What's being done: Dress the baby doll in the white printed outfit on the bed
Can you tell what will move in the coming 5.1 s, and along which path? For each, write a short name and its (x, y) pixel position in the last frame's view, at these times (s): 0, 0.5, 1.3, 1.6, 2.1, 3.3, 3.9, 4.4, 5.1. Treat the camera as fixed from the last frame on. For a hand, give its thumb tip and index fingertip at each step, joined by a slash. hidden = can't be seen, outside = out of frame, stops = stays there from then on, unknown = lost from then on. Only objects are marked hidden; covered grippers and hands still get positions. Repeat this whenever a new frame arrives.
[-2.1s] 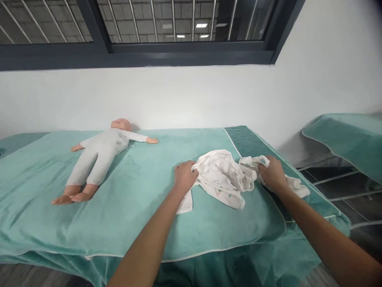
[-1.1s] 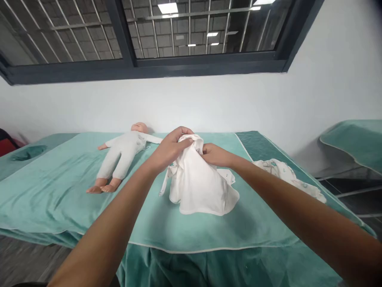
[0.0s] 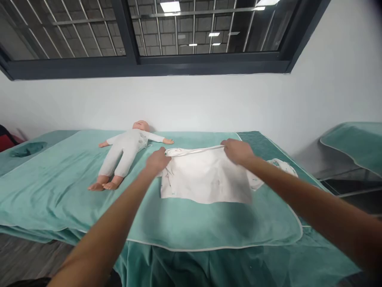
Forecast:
white printed baby shirt: (206, 175) (202, 177) (202, 174) (201, 172) (201, 170) (201, 168) (201, 167) stops
left hand: (169, 158)/(166, 154) (185, 165)/(185, 160) (185, 160)/(182, 151) (188, 157)/(182, 148) (190, 153)/(183, 148) (190, 151)/(185, 148) (193, 158)/(184, 153) (193, 162)/(186, 157) (191, 169)/(193, 162)
right hand: (228, 148)/(222, 146) (205, 164)/(210, 157) (202, 159)/(208, 153) (201, 158)/(203, 149) (201, 155)/(206, 147) (202, 153)/(206, 148) (201, 157)/(207, 151) (200, 159)/(207, 153) (197, 166)/(202, 158)

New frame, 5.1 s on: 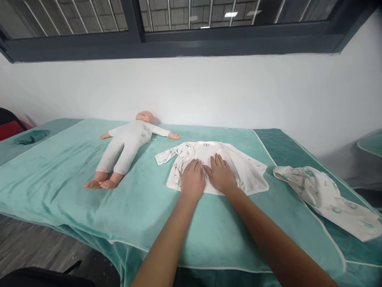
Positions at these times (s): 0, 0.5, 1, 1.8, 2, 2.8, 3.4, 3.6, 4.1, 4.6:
white printed baby shirt: (212, 166) (217, 172) (217, 173) (217, 174) (218, 174) (216, 174) (212, 172) (209, 171) stops
left hand: (200, 170)/(202, 162) (179, 184)/(178, 177) (165, 162)/(164, 157) (178, 157)/(181, 150) (177, 155)/(177, 149) (195, 190)/(193, 185) (178, 181)/(181, 177) (188, 186)/(189, 190) (222, 182)/(221, 177) (252, 200)/(246, 193)
right hand: (207, 166)/(212, 157) (191, 152)/(192, 146) (196, 149)/(196, 145) (200, 151)/(198, 146) (200, 151)/(198, 146) (197, 147)/(197, 146) (194, 148)/(192, 146) (221, 147)/(219, 145) (258, 155)/(262, 157) (239, 156)/(238, 152)

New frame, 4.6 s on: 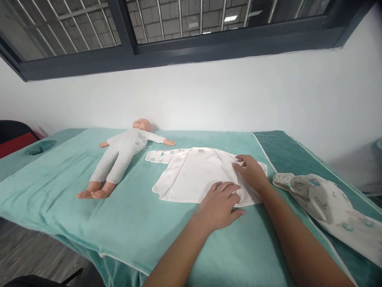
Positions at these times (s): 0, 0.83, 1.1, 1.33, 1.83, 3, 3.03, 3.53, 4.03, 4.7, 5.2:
white printed baby shirt: (206, 175) (205, 176) (205, 177) (205, 178) (200, 183) (200, 183) (200, 183) (200, 183) (200, 183) (200, 183) (194, 184)
baby doll: (125, 147) (125, 147) (125, 147) (125, 147) (125, 147) (125, 150) (125, 149) (169, 154) (201, 169) (211, 168) (214, 168)
left hand: (246, 214)/(240, 205) (239, 189)/(232, 181) (234, 185)/(232, 184) (225, 182)/(229, 179) (241, 208)/(236, 190) (112, 147)/(121, 155) (113, 147)/(122, 154) (152, 152)/(165, 152) (183, 165)/(191, 168) (182, 167)/(186, 164) (166, 157)/(166, 156)
right hand: (235, 164)/(235, 158) (224, 157)/(230, 158) (230, 155)/(232, 155) (232, 154)/(233, 152) (216, 165)/(215, 156) (136, 130)/(144, 134) (136, 130)/(143, 133) (172, 123)/(183, 122) (202, 136)/(209, 132) (174, 155)/(176, 149) (177, 155)/(183, 153)

